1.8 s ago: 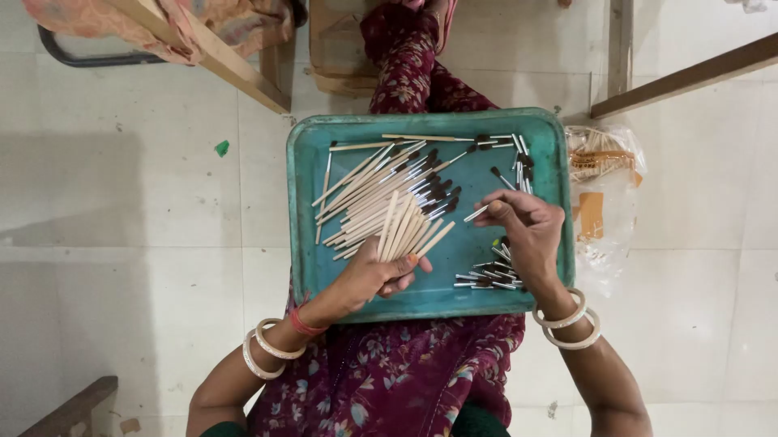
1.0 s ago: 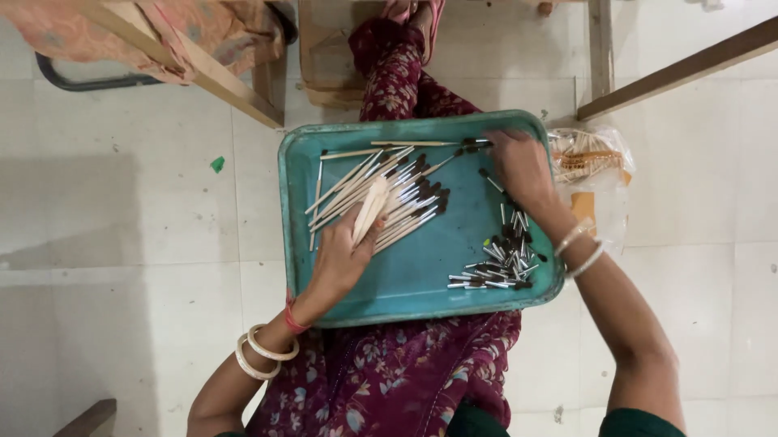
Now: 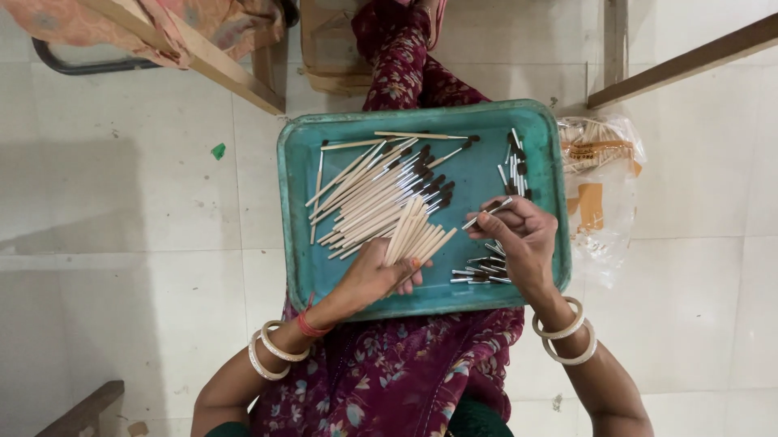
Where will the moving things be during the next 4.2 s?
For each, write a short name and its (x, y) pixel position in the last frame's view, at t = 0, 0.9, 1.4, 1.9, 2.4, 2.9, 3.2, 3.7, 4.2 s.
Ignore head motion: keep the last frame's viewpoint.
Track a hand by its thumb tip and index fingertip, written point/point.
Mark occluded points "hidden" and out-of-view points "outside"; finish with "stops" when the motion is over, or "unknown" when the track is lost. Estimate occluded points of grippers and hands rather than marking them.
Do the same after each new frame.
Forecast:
bundle of wooden brush handles: (411, 235) (386, 220) (401, 231) (402, 231) (404, 232) (407, 236) (428, 254) (404, 241) (409, 250)
brush head with metal ferrule: hidden (475, 206) (452, 220) (450, 222) (451, 223) (452, 228) (453, 225) (462, 230) (462, 230)
left hand: (419, 257)/(425, 264) (368, 244)/(376, 216) (403, 247)/(410, 254) (404, 248)/(411, 253) (405, 250)/(412, 253) (413, 254)/(417, 262) (398, 266)/(409, 242) (413, 265)/(424, 260) (416, 266)/(424, 267)
right hand: (485, 214)/(483, 208) (479, 213)/(471, 198) (484, 219)/(462, 210) (491, 225)/(463, 212) (491, 221)/(465, 210) (466, 221)/(457, 216) (456, 217)/(451, 215) (509, 233)/(498, 224) (510, 238)/(511, 230)

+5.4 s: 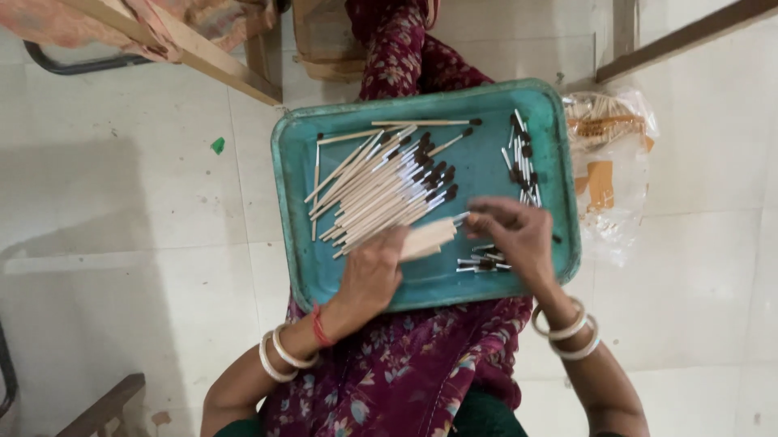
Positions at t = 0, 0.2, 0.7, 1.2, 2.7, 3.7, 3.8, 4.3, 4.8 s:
bundle of wooden brush handles: (422, 240) (399, 219) (419, 243) (420, 244) (416, 242) (390, 220) (402, 228) (419, 243) (415, 242)
brush head with metal ferrule: hidden hidden (488, 218) (478, 223) (481, 228) (460, 228) (460, 228) hidden hidden
brush head with metal ferrule: hidden hidden hidden hidden hidden hidden hidden (476, 225) (458, 229)
left hand: (393, 262)/(406, 228) (369, 241)/(379, 211) (420, 257)/(424, 270) (405, 265)/(422, 266) (421, 261)/(431, 267) (394, 231)/(405, 228) (405, 240)/(414, 257) (426, 257)/(429, 275) (388, 262)/(402, 238)
right hand: (477, 209)/(476, 197) (480, 226)/(486, 208) (494, 216)/(493, 207) (480, 222)/(484, 222) (495, 222)/(492, 214) (508, 225)/(503, 210) (507, 223)/(500, 208) (489, 214)/(487, 205) (465, 225)/(465, 222)

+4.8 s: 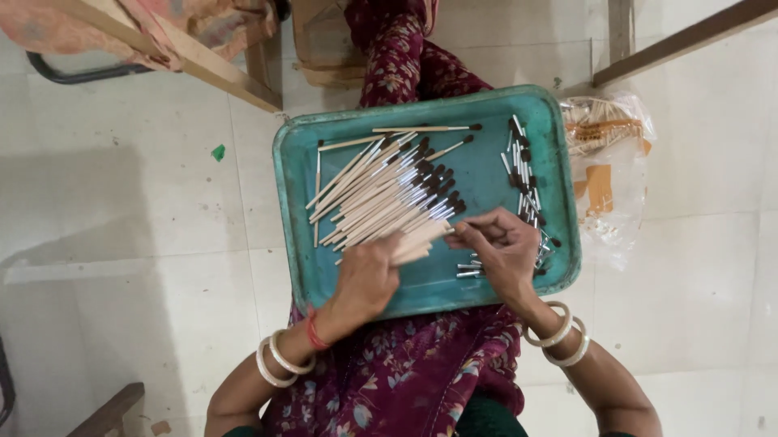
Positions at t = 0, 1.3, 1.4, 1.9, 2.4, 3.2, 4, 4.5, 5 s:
bundle of wooden brush handles: (415, 242) (428, 245) (428, 243) (425, 243) (427, 242) (427, 239) (429, 245) (385, 207) (430, 242)
brush head with metal ferrule: hidden (500, 231) (494, 228) (483, 225) (475, 227) (460, 236) hidden hidden hidden
brush head with metal ferrule: hidden hidden hidden hidden hidden (493, 227) (471, 233) hidden hidden
left hand: (388, 261)/(401, 238) (419, 261)/(428, 267) (416, 258)/(424, 265) (414, 257)/(422, 264) (397, 263)/(412, 246) (414, 252)/(420, 261) (417, 262)/(417, 274) (379, 222)/(378, 212) (419, 256)/(430, 266)
right hand: (464, 224)/(464, 221) (502, 235)/(504, 223) (497, 231)/(496, 220) (491, 222)/(487, 214) (480, 221)/(478, 217) (498, 231)/(497, 220) (478, 222)/(472, 219) (480, 271)/(479, 263) (501, 231)/(497, 223)

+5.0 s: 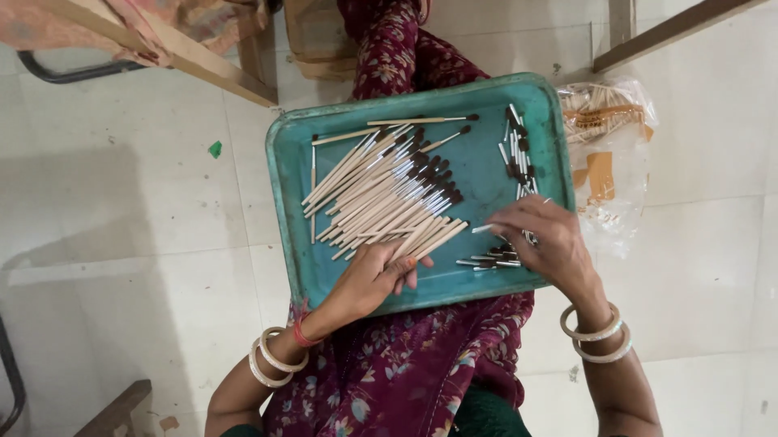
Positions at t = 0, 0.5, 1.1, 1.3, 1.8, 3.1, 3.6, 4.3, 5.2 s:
bundle of wooden brush handles: (425, 239) (427, 242) (426, 244) (414, 236) (410, 218) (399, 211) (416, 226) (433, 246) (428, 237)
brush head with metal ferrule: (485, 227) (482, 225) (478, 232) (460, 220) hidden hidden hidden hidden hidden
brush head with metal ferrule: hidden hidden hidden hidden hidden hidden hidden (483, 226) (466, 222)
left hand: (415, 254)/(426, 263) (413, 257)/(424, 265) (412, 263)/(419, 267) (387, 255)/(400, 231) (396, 234)/(414, 235) (368, 222)/(374, 202) (410, 239)/(423, 247) (425, 256)/(432, 268) (411, 255)/(414, 247)
right hand: (497, 227)/(493, 219) (493, 223)/(489, 214) (486, 223)/(482, 227) (473, 216)/(469, 214) (473, 257)/(476, 250) (471, 219)/(474, 187) (498, 260)/(494, 247) (497, 220)/(490, 215) (471, 214)/(465, 210)

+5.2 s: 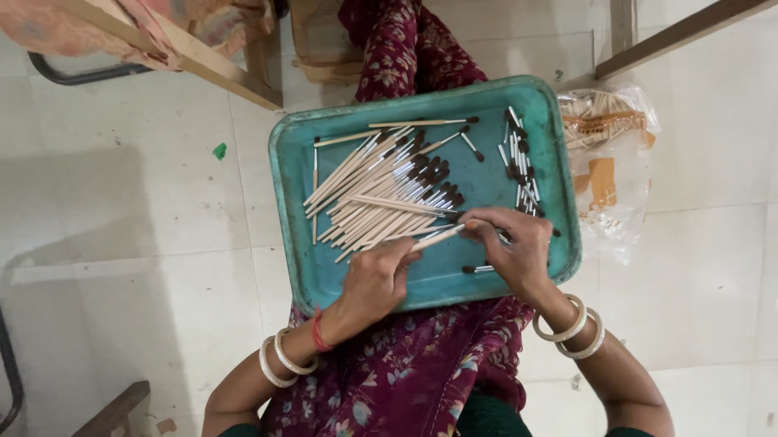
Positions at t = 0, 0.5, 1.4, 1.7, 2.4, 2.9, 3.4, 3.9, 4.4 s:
bundle of wooden brush handles: (428, 240) (383, 197) (411, 228) (381, 204) (424, 235) (429, 238) (422, 237) hidden hidden
brush head with metal ferrule: hidden hidden hidden hidden (471, 210) (468, 215) (455, 218) hidden hidden
left hand: (411, 258)/(413, 251) (374, 217)/(388, 214) (395, 247)/(403, 244) (367, 217)/(365, 206) (412, 243)/(428, 257) (414, 249)/(429, 260) (405, 252)/(414, 237) (406, 233)/(406, 226) (411, 239)/(413, 231)
right hand: (471, 218)/(465, 214) (472, 151)/(474, 147) (462, 200)/(453, 198) (463, 223)/(473, 205) (476, 202)/(472, 197) (471, 208)/(465, 202) (457, 213)/(451, 210) outside outside

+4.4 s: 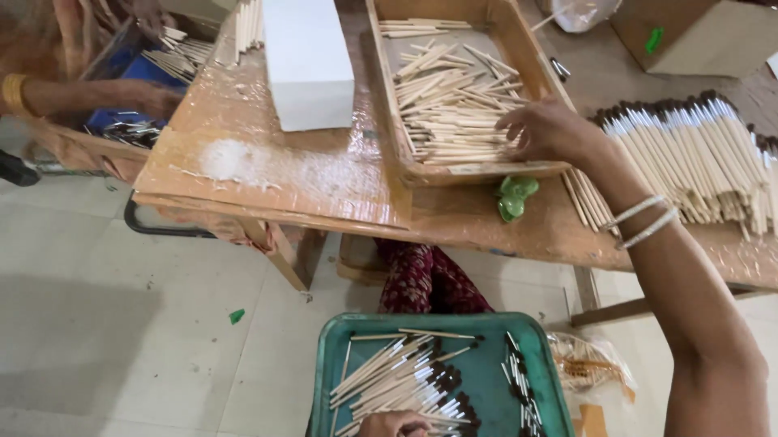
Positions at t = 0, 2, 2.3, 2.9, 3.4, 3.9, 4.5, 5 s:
thick bundle of wooden brush handles: hidden (617, 309) (618, 377) (510, 356) (466, 429) (434, 406) (447, 436) (443, 434)
left hand: (423, 433)/(425, 424) (428, 408)/(431, 359) (442, 348)/(445, 337) (454, 367)/(450, 351) outside/(496, 407) (462, 414)/(457, 404) outside/(468, 420) outside/(458, 417)
right hand: (511, 159)/(499, 130) (645, 312)/(646, 293) (604, 381)/(623, 367) (487, 360)/(498, 335) (449, 433)/(447, 398) outside/(433, 397) (470, 422)/(467, 404) (471, 423)/(469, 398)

